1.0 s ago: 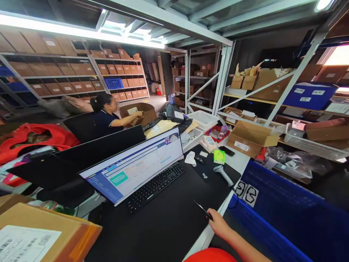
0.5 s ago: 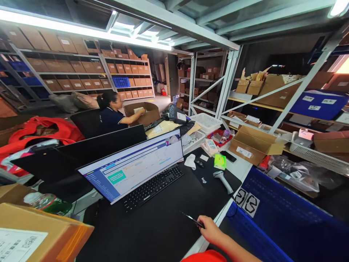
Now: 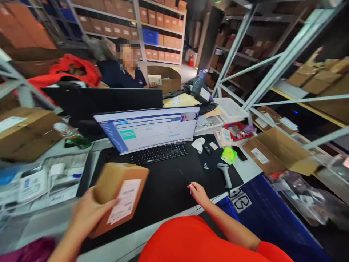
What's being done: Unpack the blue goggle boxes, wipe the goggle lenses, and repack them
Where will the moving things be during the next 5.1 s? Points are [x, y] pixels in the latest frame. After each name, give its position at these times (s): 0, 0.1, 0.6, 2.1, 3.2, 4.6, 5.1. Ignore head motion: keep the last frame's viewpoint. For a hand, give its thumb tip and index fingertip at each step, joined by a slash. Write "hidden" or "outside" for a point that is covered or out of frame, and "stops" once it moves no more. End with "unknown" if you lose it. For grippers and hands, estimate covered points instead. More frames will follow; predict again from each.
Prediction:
small brown cardboard box: [119, 196] [138, 197] [142, 203] [142, 204] [144, 204] [124, 209] [123, 206]
black cutting tool: [186, 180] [188, 175] [152, 187] [156, 185] [171, 207] [162, 201] [152, 211]
white goggle box with black goggle picture: hidden hidden hidden hidden [148, 206] [124, 205] [125, 202]
left hand: [114, 194]/[104, 188] [131, 205]/[124, 186] [136, 217]/[140, 207] [133, 216]/[140, 208] [144, 199]/[153, 185] [121, 203]/[115, 206] [119, 203]/[114, 205]
right hand: [189, 183]/[188, 188] [190, 180]/[188, 185] [163, 190]/[157, 186] [154, 197]/[156, 181] [179, 209]/[174, 204] [174, 200]/[168, 202] [158, 211]/[160, 219]

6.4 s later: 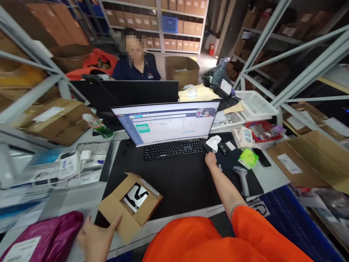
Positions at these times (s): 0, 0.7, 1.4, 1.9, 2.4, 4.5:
small brown cardboard box: [133, 203] [129, 204] [137, 201] [133, 196] [145, 196] hidden
white goggle box with black goggle picture: [136, 197] [130, 196] [138, 198] [132, 190] hidden [147, 193]
left hand: [119, 209]/[98, 205] [111, 186]/[107, 186] [117, 183]/[119, 186] [101, 189]/[100, 186] [136, 201]/[127, 178] unknown
right hand: [203, 153]/[206, 152] [131, 217]/[138, 214] [149, 224]/[150, 190] [134, 217]/[139, 177] [159, 216]/[156, 184] [164, 189]/[149, 176]

